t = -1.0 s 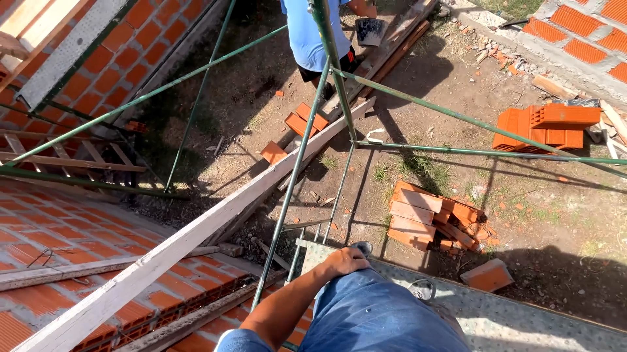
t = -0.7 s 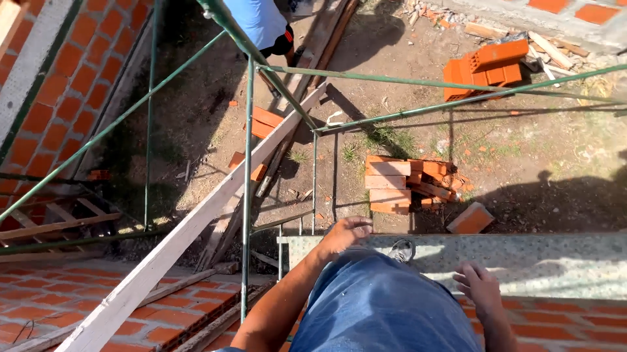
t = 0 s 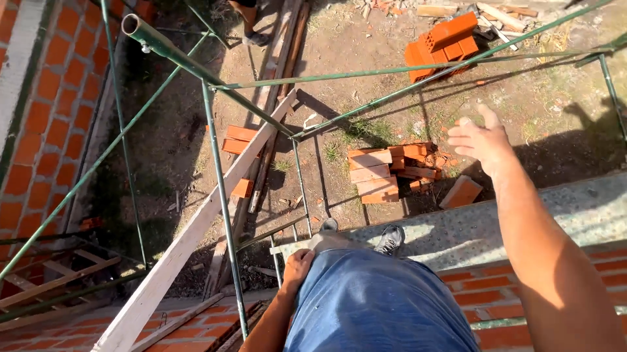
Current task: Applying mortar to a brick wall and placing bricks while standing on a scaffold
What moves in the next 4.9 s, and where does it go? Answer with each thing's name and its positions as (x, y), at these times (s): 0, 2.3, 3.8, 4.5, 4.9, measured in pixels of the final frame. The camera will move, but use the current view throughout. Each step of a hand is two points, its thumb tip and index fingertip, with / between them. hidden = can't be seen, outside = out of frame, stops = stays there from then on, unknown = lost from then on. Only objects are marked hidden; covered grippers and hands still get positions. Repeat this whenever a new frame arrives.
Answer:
left hand: (312, 252)/(313, 254) (334, 257)/(335, 260) (345, 190)/(350, 186) (397, 202)/(396, 204) (424, 184)/(422, 187)
right hand: (459, 122)/(478, 107) (492, 318)/(493, 320) (393, 229)/(399, 218) (444, 244)/(443, 238) (450, 248)/(450, 242)

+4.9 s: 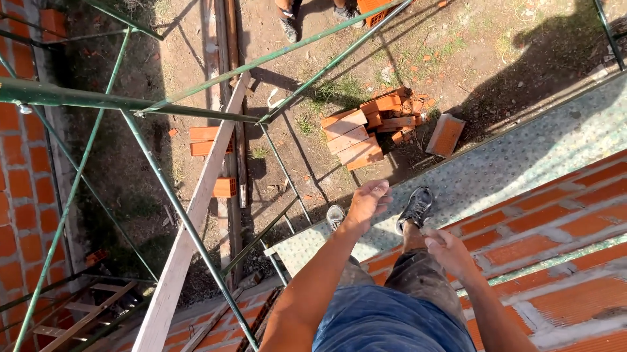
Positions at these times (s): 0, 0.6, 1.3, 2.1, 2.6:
orange ribbed hollow clay brick: (322, 0) (322, 0) (322, 0) (314, 85) (442, 159)
left hand: (387, 182)/(387, 183) (356, 160)/(367, 159) (266, 154)/(279, 149) (302, 107)/(314, 106) (413, 191)/(400, 186)
right hand: (426, 244)/(427, 233) (419, 207)/(414, 195) (380, 157)/(370, 156) (313, 61)/(339, 47) (438, 173)/(460, 169)

